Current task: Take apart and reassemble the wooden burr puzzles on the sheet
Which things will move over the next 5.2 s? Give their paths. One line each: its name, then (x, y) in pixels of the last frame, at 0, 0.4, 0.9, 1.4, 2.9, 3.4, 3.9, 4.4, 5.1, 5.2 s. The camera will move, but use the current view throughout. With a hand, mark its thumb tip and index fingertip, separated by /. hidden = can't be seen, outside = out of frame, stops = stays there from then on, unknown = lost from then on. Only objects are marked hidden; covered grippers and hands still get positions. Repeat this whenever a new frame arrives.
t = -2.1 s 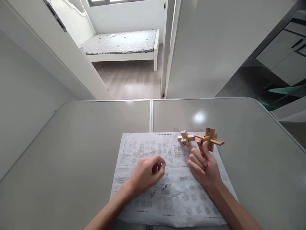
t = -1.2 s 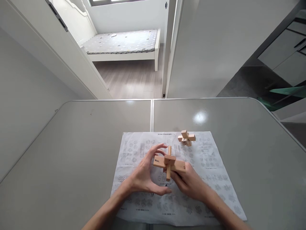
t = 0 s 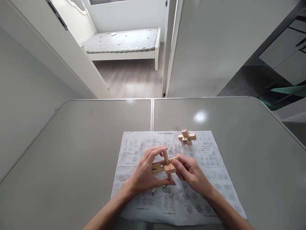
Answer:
flat reddish wooden slat with side notch: (170, 168) (170, 169) (173, 168) (174, 167) (139, 141) stops
flat wooden slat with side notch and dark mark: (164, 166) (164, 164) (167, 158) (167, 156) (174, 156) (173, 157) (170, 163) (168, 161) (167, 160) (163, 154)
flat wooden slat with closed slot: (168, 165) (169, 165) (170, 160) (171, 158) (179, 158) (176, 159) (173, 167) (178, 166) (182, 168) (188, 165)
left hand: (175, 186)/(167, 150) (176, 185)/(168, 147) (174, 181)/(166, 152) (172, 176)/(172, 163) (140, 141)/(140, 139) (140, 140)/(139, 135) (160, 158)/(164, 157) (160, 157)/(161, 160) (157, 153)/(159, 158) (155, 150)/(156, 154)
right hand: (173, 160)/(181, 173) (174, 163)/(178, 177) (177, 161)/(176, 174) (177, 159)/(177, 172) (185, 158)/(181, 166) (181, 167)/(173, 153) (179, 180)/(170, 159) (181, 172)/(173, 161) (184, 167)/(176, 160) (188, 162)/(181, 158)

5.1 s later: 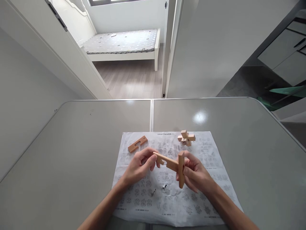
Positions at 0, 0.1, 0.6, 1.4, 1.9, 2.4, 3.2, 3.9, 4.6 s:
flat reddish wooden slat with side notch: (138, 144) (138, 144) (138, 144) (138, 144) (138, 144) (135, 140) (131, 140) stops
flat wooden slat with side notch and dark mark: (166, 161) (163, 155) (166, 153) (158, 152) (146, 143) (147, 143) (151, 149) (149, 149) (150, 145)
flat wooden slat with closed slot: (181, 169) (187, 165) (175, 161) (166, 156) (151, 145) (149, 146) (148, 143) (148, 141) (146, 139)
pale notched wooden block: (188, 138) (188, 138) (188, 138) (188, 138) (188, 138) (188, 138) (188, 138) (188, 138) (179, 139)
left hand: (156, 154)/(159, 159) (154, 151)/(156, 155) (159, 158)/(157, 158) (160, 158)/(159, 154) (146, 146)/(146, 144) (144, 146)/(146, 145) (150, 150)/(148, 151) (150, 149)/(150, 144) (148, 151)/(152, 148)
right hand: (183, 168)/(175, 161) (188, 163)/(181, 159) (174, 162)/(171, 160) (170, 164)/(170, 153) (171, 161)/(169, 157) (170, 162)/(168, 159) (169, 164)/(167, 160) (177, 156)/(175, 145) (182, 151)/(178, 148)

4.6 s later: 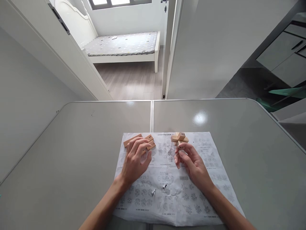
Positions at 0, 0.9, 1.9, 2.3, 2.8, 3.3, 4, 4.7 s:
pale notched wooden block: (180, 139) (164, 166) (166, 171) (168, 169) (165, 165) (165, 166) (161, 158) (161, 155)
pale notched wooden block: (181, 136) (166, 163) (163, 166) (164, 161) (162, 157) (163, 157) (172, 156) (168, 160)
pale notched wooden block: (179, 139) (162, 164) (168, 169) (169, 165) (169, 163) (173, 165) (173, 171) (167, 154)
left hand: (148, 151)/(152, 148) (167, 185)/(165, 155) (171, 188)/(168, 158) (175, 184)/(166, 156) (171, 179)/(163, 154) (171, 179)/(165, 153) (164, 170)/(159, 149) (166, 164)/(164, 151)
right hand: (181, 151)/(178, 148) (173, 169)/(169, 163) (168, 171)/(165, 171) (169, 166)/(171, 166) (168, 169)/(168, 159) (169, 166)/(167, 163) (176, 161)/(171, 167) (174, 161)/(169, 159)

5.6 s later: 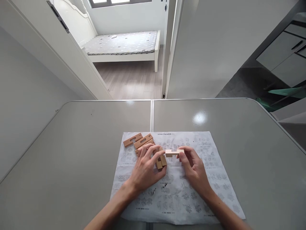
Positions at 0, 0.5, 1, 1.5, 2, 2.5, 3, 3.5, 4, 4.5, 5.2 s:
pale notched wooden block: (158, 162) (155, 166) (155, 166) (156, 164) (147, 157) (143, 154) stops
pale notched wooden block: (175, 153) (169, 163) (167, 162) (162, 162) (156, 159) stops
pale notched wooden block: (164, 160) (159, 161) (159, 163) (159, 161) (153, 155) stops
left hand: (163, 164)/(166, 153) (161, 170)/(167, 149) (168, 172)/(169, 151) (161, 167)/(169, 149) (152, 166)/(160, 143) (130, 137)/(129, 131) (124, 136)/(124, 133) (126, 138)/(127, 135) (131, 141)/(132, 136) (133, 140)/(134, 136) (143, 145)/(137, 138)
right hand: (181, 152)/(177, 152) (172, 158)/(171, 156) (171, 159)/(164, 152) (171, 161)/(164, 150) (171, 161)/(164, 151) (171, 160)/(165, 154) (173, 163)/(168, 159) (199, 217)/(191, 209) (195, 227)/(187, 219) stops

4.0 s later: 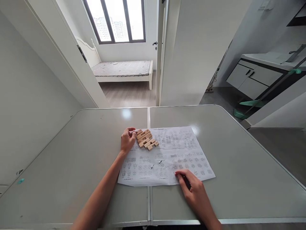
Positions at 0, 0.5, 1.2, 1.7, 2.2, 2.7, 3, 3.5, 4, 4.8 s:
flat reddish wooden slat with side notch: (137, 133) (138, 132) (138, 133) (138, 132) (138, 133) (138, 132) (136, 133) (124, 145) (129, 161) (144, 164)
flat wooden slat with side notch and dark mark: (145, 138) (145, 138) (145, 138) (145, 138) (144, 137) (144, 137) (142, 139) (130, 150) (137, 171) (156, 178)
flat wooden slat with closed slot: (143, 134) (143, 134) (143, 134) (143, 134) (143, 133) (143, 133) (141, 134) (128, 146) (134, 164) (153, 167)
left hand: (135, 132)/(135, 130) (136, 132)/(137, 130) (144, 135)/(139, 131) (143, 134)/(138, 131) (142, 139)/(139, 130) (141, 140)/(138, 131) (139, 141)/(135, 132) (127, 152)/(123, 144) (132, 171)/(130, 160) (142, 167)/(140, 166)
right hand: (179, 176)/(175, 176) (178, 175)/(175, 177) (177, 175)/(174, 176) (177, 175)/(174, 177) (177, 175)/(173, 177) (177, 175)/(174, 177) (177, 175)/(174, 177) (178, 175)/(174, 176) (178, 175)/(174, 176) (160, 181)/(156, 175)

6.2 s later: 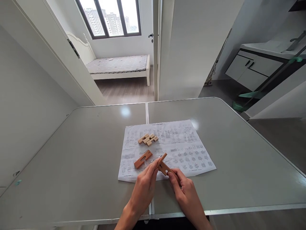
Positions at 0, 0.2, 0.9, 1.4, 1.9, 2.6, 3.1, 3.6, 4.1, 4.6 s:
flat reddish wooden slat with side notch: (143, 159) (143, 159) (143, 159) (143, 159) (144, 158) (157, 163) (183, 166) (182, 173) (183, 182) (182, 161)
flat wooden slat with side notch and dark mark: (166, 170) (166, 170) (165, 171) (164, 166) (169, 167) (176, 163) (178, 161) (176, 166) (174, 176) (177, 163)
flat wooden slat with closed slot: (160, 162) (160, 161) (160, 161) (166, 168) (171, 170) (177, 166) (178, 171) (173, 175) (171, 183) (177, 160)
left hand: (157, 170)/(161, 158) (157, 172)/(161, 159) (155, 169)/(161, 160) (160, 175)/(164, 169) (143, 160)/(140, 156) (147, 165)/(152, 167) (168, 165)/(170, 169) (169, 168)/(168, 173) (167, 171)/(166, 174) (162, 160)/(164, 160)
right hand: (170, 173)/(165, 177) (170, 173)/(165, 178) (166, 173)/(162, 184) (168, 172)/(163, 178) (173, 174)/(166, 181) (180, 169)/(176, 181) (184, 169)/(185, 187) (180, 177)/(177, 190) (177, 191)/(173, 202) (179, 170)/(174, 182)

